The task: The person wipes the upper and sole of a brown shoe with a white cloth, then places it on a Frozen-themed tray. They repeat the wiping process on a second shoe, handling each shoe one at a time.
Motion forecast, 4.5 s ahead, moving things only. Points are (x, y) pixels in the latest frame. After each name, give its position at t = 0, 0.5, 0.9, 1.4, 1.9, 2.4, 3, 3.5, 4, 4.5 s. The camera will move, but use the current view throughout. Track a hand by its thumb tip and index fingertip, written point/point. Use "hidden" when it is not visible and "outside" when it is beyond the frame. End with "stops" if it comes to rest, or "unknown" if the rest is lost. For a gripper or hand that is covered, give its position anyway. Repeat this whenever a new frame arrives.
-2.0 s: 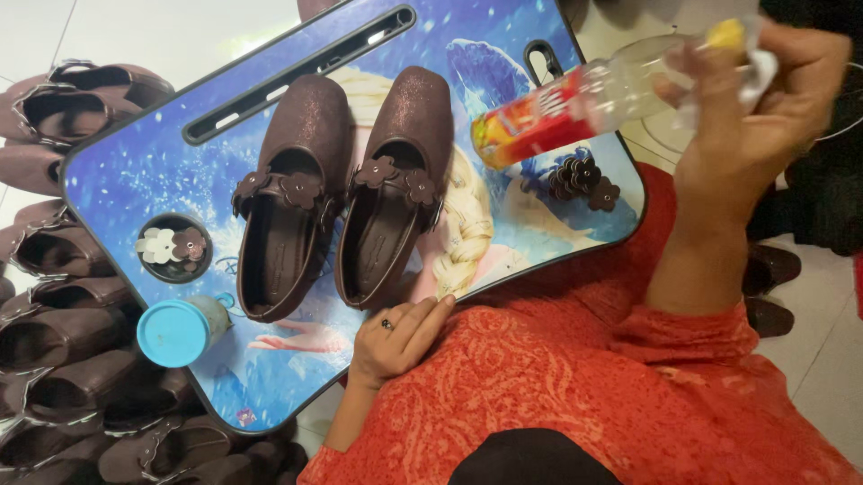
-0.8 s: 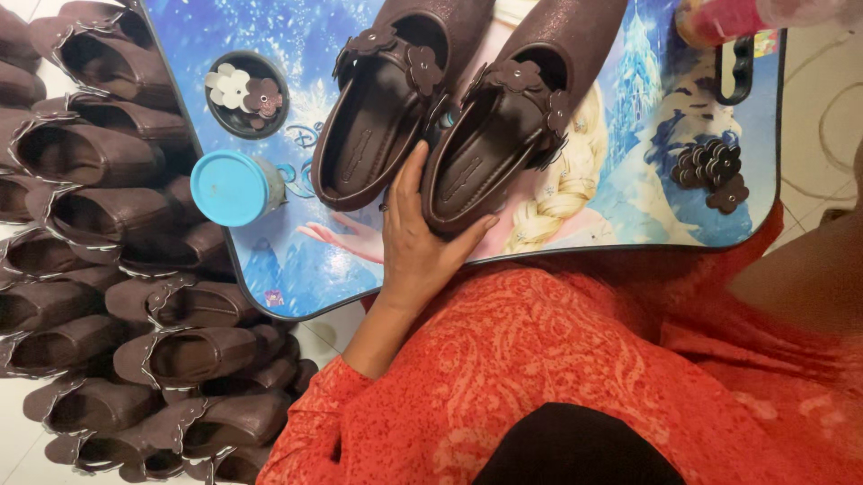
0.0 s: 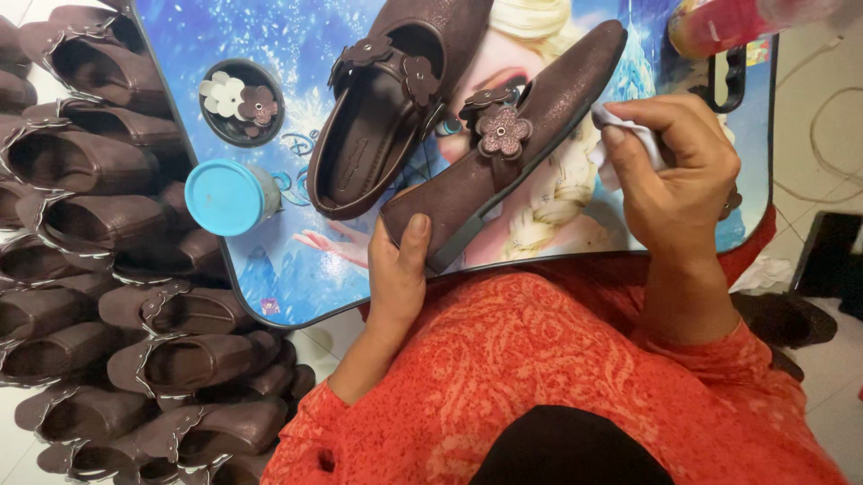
brown shoe with flower strap: (506, 148) (498, 145) (506, 155) (525, 170) (526, 175) (553, 181) (574, 182) (580, 187) (571, 192) (562, 196)
small white cloth: (623, 145) (536, 182) (603, 129) (638, 137) (592, 189) (589, 203) (631, 211) (557, 227) (536, 259) (568, 281)
left hand: (420, 217)/(421, 193) (415, 221)/(419, 195) (416, 229)/(420, 201) (457, 265)/(414, 199) (516, 274)/(494, 236) (555, 207)/(519, 214) (579, 231)/(523, 221) (558, 201)/(543, 195) (553, 208)/(531, 209) (564, 229)/(528, 228)
right hand: (612, 127)/(618, 112) (540, 178)/(534, 159) (598, 124)/(599, 99) (623, 126)/(627, 115) (583, 183)/(583, 168) (583, 201)/(583, 183) (621, 207)/(621, 192) (563, 238)/(564, 219) (541, 266)/(541, 253) (568, 274)/(562, 262)

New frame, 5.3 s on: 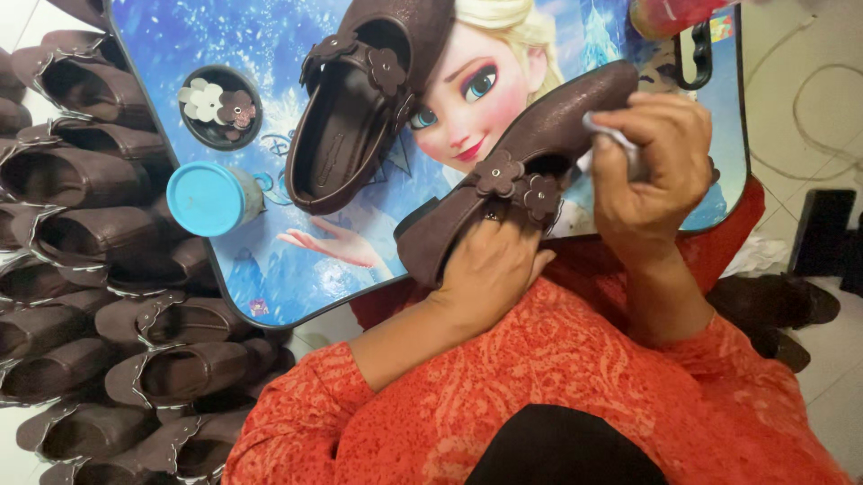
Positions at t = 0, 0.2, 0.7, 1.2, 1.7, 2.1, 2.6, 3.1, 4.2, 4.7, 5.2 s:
brown shoe with flower strap: (515, 172) (509, 176) (525, 172) (506, 199) (517, 200) (519, 189) (517, 189) (514, 180) (542, 136) (537, 125) (487, 88)
small white cloth: (610, 141) (590, 116) (646, 160) (536, 187) (651, 188) (634, 191) (726, 133) outside hidden hidden hidden
plastic bottle with red label and yellow cap: (677, 15) (677, 15) (677, 15) (677, 15) (677, 15) (677, 15) (677, 15) (677, 15) (787, 6) outside outside
left hand: (552, 259)/(541, 217) (550, 302)/(538, 238) (462, 229)/(423, 154) (428, 233)/(419, 179) (429, 231)/(427, 180) (415, 228)/(427, 167) (442, 232)/(423, 170) (436, 232)/(420, 165) (493, 263)/(446, 152) (494, 255)/(441, 162) (400, 176)/(460, 173)
right hand: (603, 130)/(598, 116) (587, 109)/(587, 95) (648, 153)/(649, 143) (546, 195)/(539, 179) (649, 180)/(649, 171) (636, 177)/(637, 166) (738, 117)/(747, 104) outside outside unknown

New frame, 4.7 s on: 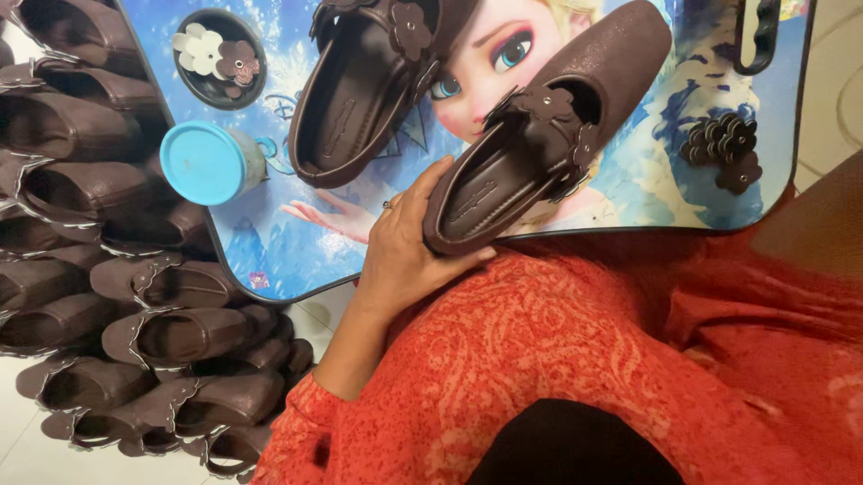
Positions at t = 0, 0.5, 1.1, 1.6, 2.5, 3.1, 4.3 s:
brown shoe with flower strap: (546, 132) (507, 89) (520, 113) (526, 90) (463, 72) (457, 68) (521, 144)
small white cloth: hidden hidden (611, 164) (571, 292) (566, 247) (582, 86) outside
left hand: (490, 260)/(443, 162) (399, 179)/(462, 175) (448, 232)/(462, 175) (458, 216)/(531, 195) (331, 179)/(452, 170) (321, 180)/(409, 165) (555, 346)/(499, 320)

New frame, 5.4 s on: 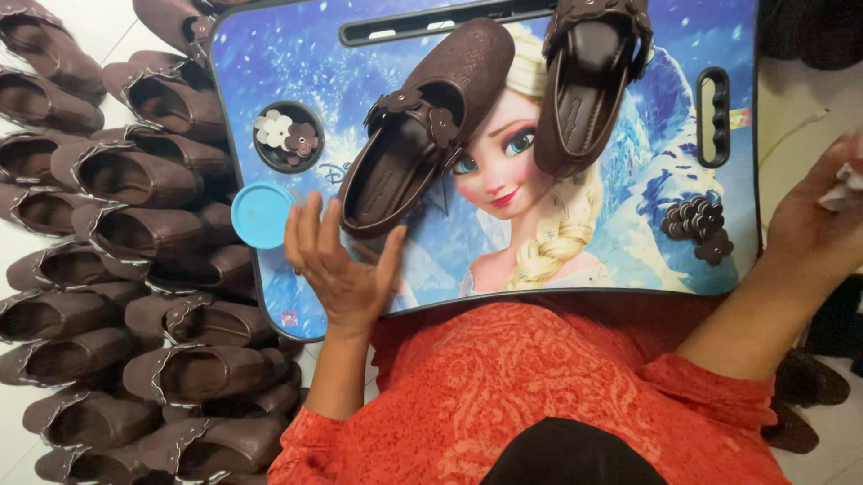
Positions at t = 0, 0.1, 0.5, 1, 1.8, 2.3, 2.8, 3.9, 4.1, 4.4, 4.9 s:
brown shoe with flower strap: (425, 124) (425, 124) (405, 140) (395, 188) (379, 195) (365, 190) (373, 184) (377, 234) (365, 235) (377, 228) (389, 224)
small white cloth: (843, 189) (819, 202) hidden hidden (404, 199) (396, 201) (370, 265) (428, 207) (432, 219) (421, 238) (393, 247)
plastic bottle with red label and yellow cap: hidden hidden (721, 108) (673, 117) (641, 125) stops
left hand: (400, 225)/(329, 203) (397, 231)/(301, 198) (393, 228)/(319, 182) (349, 258)/(347, 246) (340, 261)/(339, 256) (320, 249)/(321, 250) (333, 247)/(327, 252) (327, 304)/(303, 290) (357, 291)/(334, 273) (370, 246)/(375, 252) (363, 224)/(371, 230)
right hand: (800, 158)/(806, 149) (775, 169)/(781, 160) (733, 148)/(740, 137) (689, 169)/(700, 156) (408, 201)/(403, 194) (404, 206)/(399, 199) (378, 274)/(372, 266) (423, 204)/(417, 195) (429, 218)/(424, 203) (420, 237)/(411, 221) (408, 260)/(387, 252)

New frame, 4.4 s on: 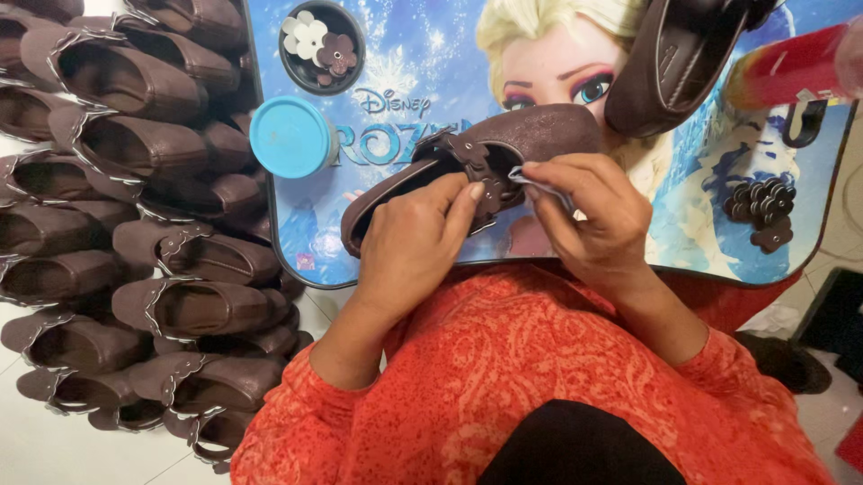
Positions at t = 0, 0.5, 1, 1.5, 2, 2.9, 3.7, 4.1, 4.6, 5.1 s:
brown shoe with flower strap: (479, 168) (489, 165) (492, 172) (499, 182) (499, 187) (497, 185) (499, 194) (502, 187) (494, 187) (531, 246)
small white cloth: (542, 186) (503, 194) (493, 232) (491, 227) (481, 230) hidden (616, 224) (655, 159) (730, 173) outside
left hand: (478, 189)/(470, 197) (466, 160)/(464, 170) (470, 162)/(468, 173) (479, 170)/(475, 182) (477, 173)/(472, 176) (477, 173)/(471, 178) (526, 258)/(490, 249) (528, 246)/(490, 256) (524, 242)/(484, 246) (543, 281)/(504, 280)
right hand: (536, 184)/(538, 163) (512, 211)/(501, 198) (503, 249)/(492, 240) (503, 240)/(499, 234) (491, 244)/(482, 237) (487, 247)/(477, 233) (632, 211)/(640, 199) (645, 160)/(651, 148) (740, 169)/(754, 164) outside

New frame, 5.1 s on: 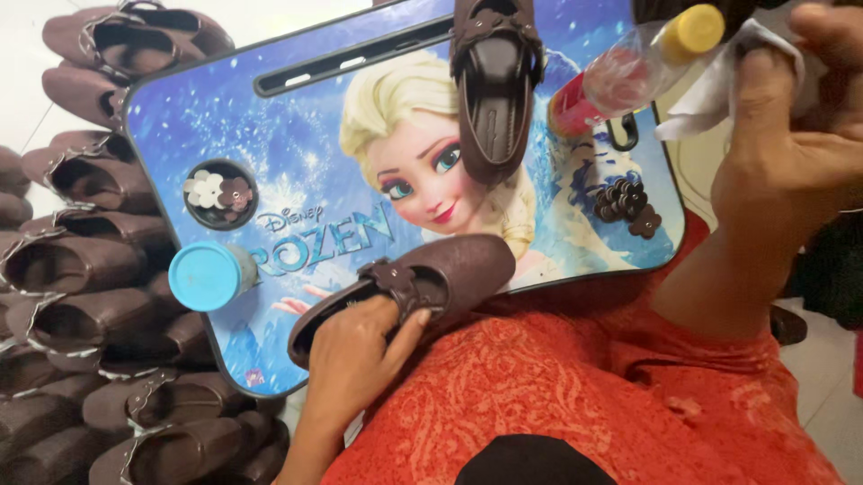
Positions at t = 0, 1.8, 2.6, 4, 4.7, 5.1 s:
brown shoe with flower strap: (407, 290) (429, 290) (407, 303) (374, 290) (358, 295) (354, 294)
small white cloth: (721, 88) hidden (535, 189) (370, 252) (348, 248) (346, 246)
plastic bottle with red label and yellow cap: (627, 74) (610, 105) (556, 97) stops
left hand: (423, 317)/(397, 326) (326, 337)/(305, 312) (321, 315)/(314, 268) (303, 295)/(296, 256) (289, 301)/(279, 259) (286, 302)/(274, 257)
right hand: (761, 74)/(790, 36) (622, 180)/(615, 168) (517, 219)/(508, 197) (364, 263)/(366, 254) (336, 261)/(340, 247) (336, 260)/(339, 245)

